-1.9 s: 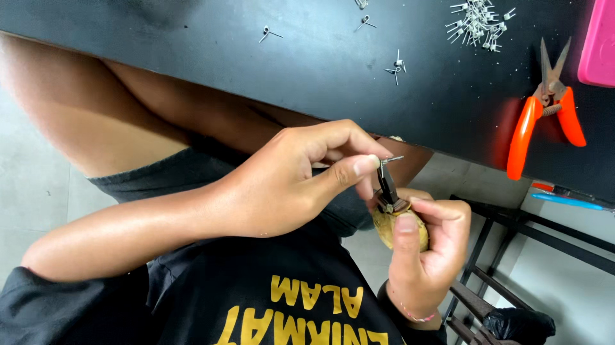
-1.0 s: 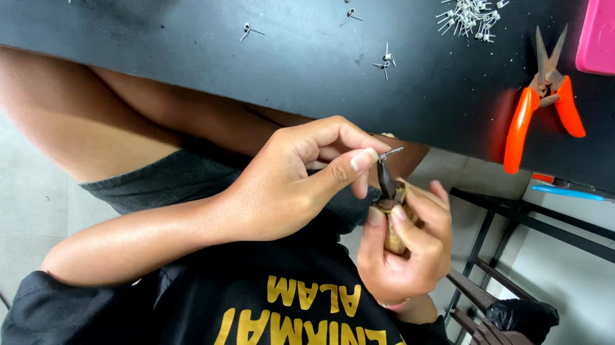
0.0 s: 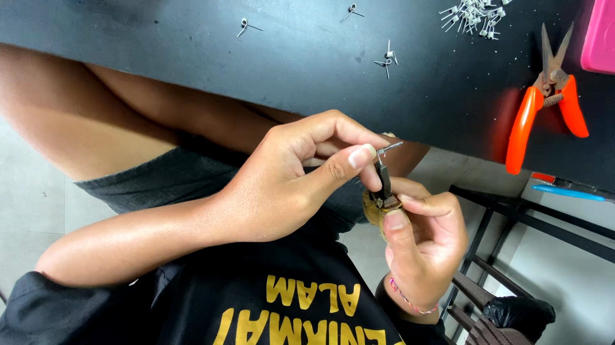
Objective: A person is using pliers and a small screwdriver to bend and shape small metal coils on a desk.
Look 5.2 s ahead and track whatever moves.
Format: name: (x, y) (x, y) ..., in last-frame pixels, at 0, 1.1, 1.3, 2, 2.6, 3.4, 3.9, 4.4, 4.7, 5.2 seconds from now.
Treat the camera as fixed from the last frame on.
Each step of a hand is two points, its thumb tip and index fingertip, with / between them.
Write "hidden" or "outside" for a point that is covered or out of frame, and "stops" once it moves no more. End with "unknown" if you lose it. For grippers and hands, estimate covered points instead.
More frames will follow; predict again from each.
pliers with yellowish wrapped handles: (386, 203) (395, 212) (395, 214) (394, 215) (399, 216) (395, 209) (391, 206) stops
small red and black screwdriver: (386, 149) (382, 146) (342, 155) (371, 149) (371, 175) (369, 170) (362, 167) (345, 166) (361, 166) (340, 165)
small metal coil spring: (381, 152) (390, 146) (389, 150) (377, 150) (389, 173) (384, 167) (377, 165) (382, 165) (375, 163) (383, 164)
left hand: (367, 155)/(376, 160) (386, 156)/(390, 121) (386, 153)/(391, 130) (352, 137)/(382, 138) (377, 183)/(383, 165) (374, 180)/(374, 164) (357, 154)/(383, 171) (372, 168)/(380, 151) (358, 153)/(380, 170) (374, 171)/(380, 150)
right hand: (394, 217)/(409, 211) (395, 223)/(415, 224) (393, 224)/(414, 226) (391, 225)/(411, 230) (400, 228)/(421, 225) (397, 220)/(416, 219) (390, 215)/(411, 216) stops

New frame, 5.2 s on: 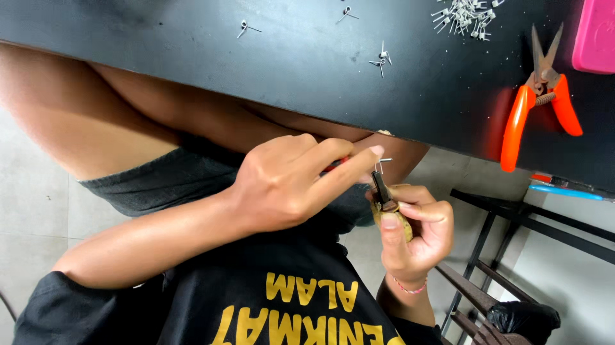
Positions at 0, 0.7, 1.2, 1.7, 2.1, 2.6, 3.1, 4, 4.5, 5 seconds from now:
pliers with yellowish wrapped handles: (387, 205) (389, 210) (390, 213) (390, 227) (403, 228) (388, 242) (383, 239) (396, 213) (383, 231) (377, 225)
small red and black screwdriver: (336, 164) (334, 162) (330, 163) (341, 175) (334, 194) (362, 233) (359, 229) (359, 232) (306, 184) (315, 168)
small metal coil spring: (379, 164) (379, 163) (378, 167) (379, 178) (382, 204) (352, 229) (353, 223) (343, 236) (358, 203) (368, 187)
left hand: (370, 170)/(374, 149) (370, 163)/(368, 159) (371, 162)/(365, 165) (344, 161)/(370, 173) (370, 216)/(373, 201) (352, 221)/(351, 218) (346, 212)/(347, 216) (343, 219)/(352, 206) (358, 200)/(355, 205) (359, 173)/(350, 184)
right hand: (389, 217)/(408, 214) (390, 220)/(409, 219) (392, 223)/(410, 222) (402, 237)/(412, 230) (421, 239)/(427, 226) (394, 262)/(405, 247) (384, 261)/(405, 252) (401, 221)/(416, 217) (391, 244)/(408, 236) (383, 242)/(405, 233)

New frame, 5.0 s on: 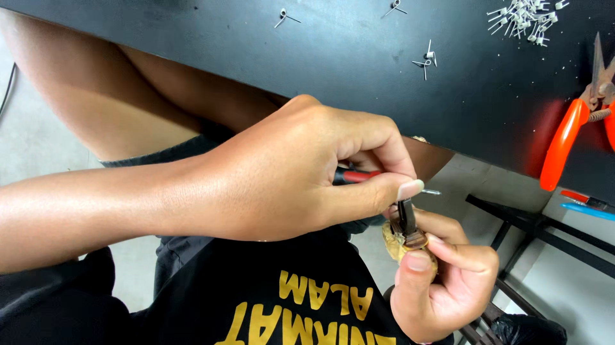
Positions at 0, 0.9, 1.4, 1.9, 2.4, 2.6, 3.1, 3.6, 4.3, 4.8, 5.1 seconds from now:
pliers with yellowish wrapped handles: (409, 238) (411, 232) (415, 234) (445, 247) outside outside outside (455, 321) (468, 299) (456, 296) (444, 291)
small red and black screwdriver: (357, 176) (364, 178) (366, 186) (338, 214) (374, 244) (372, 239) (406, 249) (400, 231) (409, 228) (402, 228) (396, 223)
small metal coil spring: (408, 198) (423, 193) (419, 202) hidden hidden hidden (443, 316) (426, 294) hidden hidden hidden
left hand: (409, 186)/(396, 197) (425, 180)/(412, 185) (420, 192)/(408, 196) (375, 254)/(417, 225) (404, 310)/(416, 269) (395, 310)/(389, 269) (435, 309)/(443, 292) (425, 277)/(434, 282) (435, 278)/(443, 269) (426, 276)/(419, 279) (419, 270)/(421, 266)
right hand: (417, 257)/(440, 249) (418, 257)/(440, 250) (422, 256)/(446, 245) (472, 264)/(476, 246) (396, 316)/outside (392, 308)/outside (421, 297)/(473, 342) (420, 298)/(459, 293) (444, 304)/(470, 273) (409, 276)/(448, 269) (395, 282)/(446, 268)

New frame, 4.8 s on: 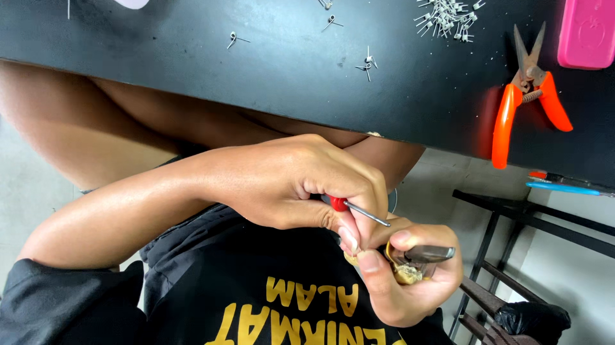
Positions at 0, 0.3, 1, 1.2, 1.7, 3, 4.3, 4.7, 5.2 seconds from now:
pliers with yellowish wrapped handles: (404, 263) (395, 263) (370, 183) (360, 188) (366, 197) stops
small red and black screwdriver: (339, 202) (336, 200) (304, 186) (311, 185) (318, 163) (396, 103) (311, 112) (295, 154) (316, 189)
orange-handled snips: (529, 90) (529, 90) (529, 90) (529, 90) (529, 84) (418, 162) (523, 87) (522, 94) (522, 94)
small metal coil spring: hidden hidden (352, 214) (357, 213) (372, 186) (459, 106) (361, 92) stops
left hand: (355, 237)/(364, 248) (352, 234)/(366, 237) (346, 205)/(349, 203) (350, 206)/(354, 202) (362, 181)/(365, 177) (443, 91)/(452, 99) (345, 98)/(359, 55) (323, 140)/(343, 124) (346, 197)/(355, 191)
right hand: (368, 255)/(400, 243) (358, 263)/(399, 242) (366, 186)/(370, 170) (359, 186)/(378, 163) (491, 99)/(570, 62) (425, 196)/(451, 142) (520, 100)/(535, 78) (390, 109)/(382, 97) (387, 109)/(379, 100)

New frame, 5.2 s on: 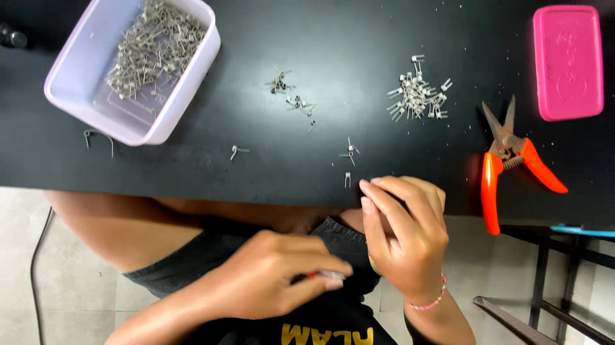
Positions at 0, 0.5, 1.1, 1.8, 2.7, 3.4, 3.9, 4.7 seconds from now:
pliers with yellowish wrapped handles: (379, 255) (379, 255) (379, 255) (379, 255) (379, 255) (379, 255) (375, 247) (390, 265)
small red and black screwdriver: (312, 275) (317, 258) hidden hidden (299, 243) (304, 276) (346, 246) (346, 238)
small metal coil spring: (350, 154) (350, 154) (350, 154) (350, 154) (346, 202) (358, 266) (346, 243) (353, 229)
left hand: (340, 282)/(349, 273) (335, 266)/(340, 262) (329, 258)/(333, 255) (331, 267)/(335, 261) (323, 251)/(312, 235) (325, 280)/(333, 269) (336, 243)/(338, 254) (336, 240)/(337, 240)
right hand: (371, 194)/(363, 186) (374, 197)/(365, 190) (364, 195)/(354, 188) (375, 148)/(368, 144) (357, 198)/(349, 210) (365, 269)/(362, 260) (367, 247)/(370, 231) (387, 287)/(398, 263)

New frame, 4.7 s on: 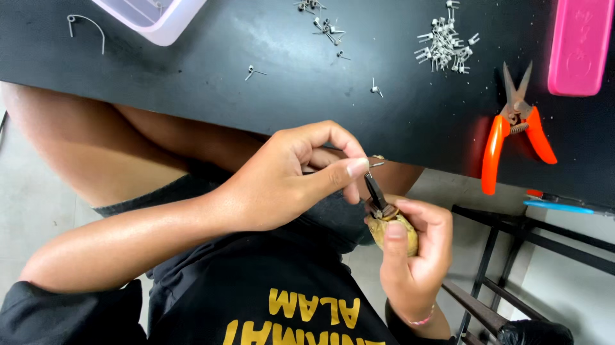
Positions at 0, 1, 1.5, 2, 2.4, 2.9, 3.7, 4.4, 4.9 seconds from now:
small red and black screwdriver: (373, 165) (323, 159) (368, 168) (365, 159) (368, 166) (365, 161) (370, 151) (331, 160) (355, 164)
small metal coil spring: (368, 168) (357, 158) (367, 174) (364, 166) (368, 173) (364, 168) (368, 155) (369, 161) (360, 167)
left hand: (365, 165)/(360, 170) (343, 162)/(351, 131) (347, 175)/(359, 176) (346, 170)/(362, 168) (350, 172)/(355, 181) (346, 169)/(353, 175) (339, 145)/(360, 144) (360, 164)/(362, 145) (339, 167)/(362, 160)
right hand: (394, 227)/(403, 208) (377, 223)/(391, 218) (389, 225)/(401, 219) (377, 227)/(394, 222) (391, 224)/(398, 221) (386, 227)/(394, 220) (379, 223)/(396, 225) (380, 230)/(398, 229) (381, 233)/(398, 232)

